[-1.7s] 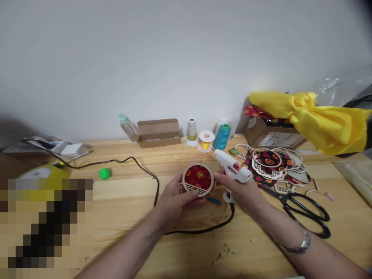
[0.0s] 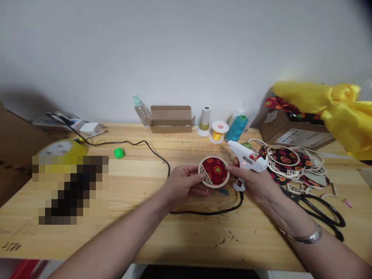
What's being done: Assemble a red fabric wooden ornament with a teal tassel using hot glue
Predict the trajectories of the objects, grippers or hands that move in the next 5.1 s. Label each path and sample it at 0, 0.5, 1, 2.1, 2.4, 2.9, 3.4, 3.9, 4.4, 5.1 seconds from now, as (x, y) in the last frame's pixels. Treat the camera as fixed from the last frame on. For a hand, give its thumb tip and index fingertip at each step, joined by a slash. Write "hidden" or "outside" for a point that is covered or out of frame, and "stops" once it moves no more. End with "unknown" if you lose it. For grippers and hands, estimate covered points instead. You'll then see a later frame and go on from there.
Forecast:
round wooden ornament with red fabric: (214, 172) (214, 172) (213, 171) (213, 171) (211, 170) (210, 168) (208, 164) (209, 165) (210, 166) (213, 168)
white hot glue gun: (247, 157) (247, 158) (248, 157) (248, 158) (249, 157) (250, 158) (274, 163) (281, 173) (275, 176) (271, 183)
left hand: (212, 175)/(212, 172) (212, 176)/(214, 172) (210, 174)/(212, 169) (214, 175)/(213, 168) (213, 174)/(211, 166) (212, 172)/(209, 164) (203, 171)/(210, 160) (203, 170)/(212, 161) (202, 171)/(210, 165) (200, 174)/(220, 165)
right hand: (227, 166)/(235, 165) (226, 167)/(234, 165) (226, 166)/(234, 165) (226, 166)/(233, 167) (228, 164)/(233, 165) (226, 166)/(229, 167) (259, 174)/(248, 169) (282, 193)/(260, 187) (268, 191)/(260, 193) unknown

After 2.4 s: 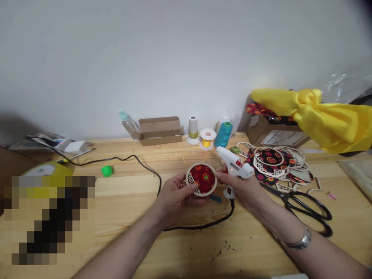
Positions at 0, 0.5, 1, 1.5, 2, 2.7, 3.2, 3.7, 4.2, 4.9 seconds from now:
white hot glue gun: (235, 164) (236, 164) (255, 169) (262, 178) (257, 181) (255, 188) (254, 193) (252, 198) (251, 196) (257, 197)
left hand: (202, 185)/(201, 175) (201, 182)/(199, 173) (193, 181)/(199, 170) (193, 181)/(201, 171) (192, 182)/(199, 175) (190, 185)/(208, 175) (189, 188)/(206, 175) (185, 190)/(202, 179) (191, 185)/(209, 176) (197, 190)/(207, 179)
right hand: (216, 172)/(222, 172) (215, 174)/(219, 174) (243, 180)/(234, 176) (263, 198)/(246, 193) (251, 197)/(247, 199) unknown

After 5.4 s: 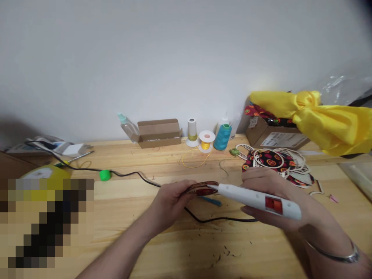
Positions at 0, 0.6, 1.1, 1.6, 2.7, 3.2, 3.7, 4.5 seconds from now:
round wooden ornament with red fabric: (202, 188) (206, 190) (206, 190) (207, 193) (209, 191) (208, 191) (180, 163) (189, 168)
white hot glue gun: (259, 201) (240, 176) (239, 176) (237, 174) (238, 169) (235, 168) (231, 166) (221, 183)
left hand: (197, 193)/(208, 186) (204, 197)/(206, 184) (204, 197)/(204, 179) (204, 197)/(205, 177) (201, 193)/(207, 181) (201, 190)/(205, 183) (175, 167)/(178, 165) (182, 172)/(185, 167)
right hand: (244, 207)/(257, 209) (217, 188)/(219, 174) (218, 182)/(222, 179) (217, 182)/(223, 182) (218, 179)/(223, 178) (216, 178)/(220, 178) (229, 176)/(230, 174) (212, 172)/(205, 168)

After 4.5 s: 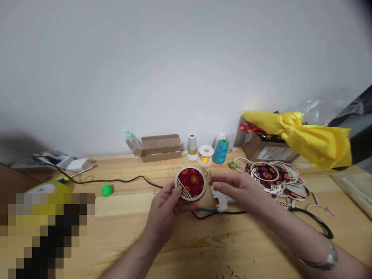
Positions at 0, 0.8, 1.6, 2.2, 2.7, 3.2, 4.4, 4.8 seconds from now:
round wooden ornament with red fabric: (191, 183) (198, 187) (206, 203) (203, 205) (199, 237) (203, 248) (203, 234) (201, 210)
white hot glue gun: (221, 198) (221, 209) stops
teal tassel with yellow loop: (205, 210) (205, 210) (205, 210) (205, 210) (205, 210) (205, 210) (216, 221) (225, 261)
left hand: (184, 187)/(187, 182) (193, 195)/(195, 188) (194, 200)/(198, 190) (194, 203)/(198, 192) (191, 230)/(193, 219) (194, 242)/(195, 233) (190, 227)/(199, 221) (191, 207)/(196, 204)
right hand: (213, 186)/(206, 182) (207, 184)/(209, 188) (212, 193)/(217, 198) (209, 195)/(212, 200) (198, 199)/(198, 213) (216, 201)/(210, 201) (219, 218)/(223, 226) (236, 259)/(235, 272)

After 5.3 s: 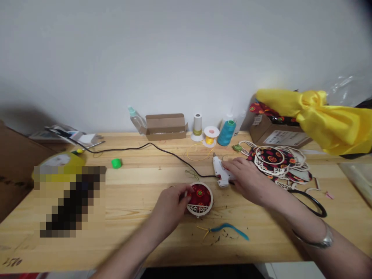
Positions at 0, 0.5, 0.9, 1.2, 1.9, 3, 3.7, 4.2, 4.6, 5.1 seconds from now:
white hot glue gun: (222, 170) (212, 160) (219, 159) stops
left hand: (188, 196)/(195, 193) (192, 195)/(199, 191) (193, 193)/(200, 192) (193, 194)/(200, 190) (197, 205)/(202, 188) (201, 207)/(203, 184) (200, 206)/(201, 181) (200, 208)/(201, 180) (197, 203)/(201, 180) (196, 204)/(201, 180)
right hand: (238, 178)/(221, 165) (226, 161)/(213, 156) (213, 198)/(208, 176) (210, 210)/(203, 186) (209, 210)/(203, 186) (214, 205)/(208, 185) (215, 203)/(209, 186) (214, 207)/(209, 182) (212, 206)/(207, 183) (213, 204)/(207, 183)

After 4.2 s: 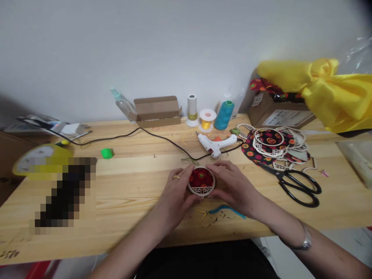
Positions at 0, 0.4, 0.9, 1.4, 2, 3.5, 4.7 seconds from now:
teal tassel with yellow loop: (226, 208) (226, 208) (226, 208) (226, 208) (214, 212) (222, 206) (232, 208)
left hand: (196, 193)/(197, 166) (194, 189)/(197, 166) (193, 189)/(197, 166) (196, 190)/(197, 166) (196, 188)/(198, 168) (210, 198)/(206, 201) (198, 188)/(196, 173)
right hand: (211, 191)/(205, 168) (209, 191)/(203, 169) (210, 188)/(203, 169) (209, 190)/(204, 168) (216, 213)/(211, 209) (211, 209)/(208, 200) (223, 203)/(219, 206)

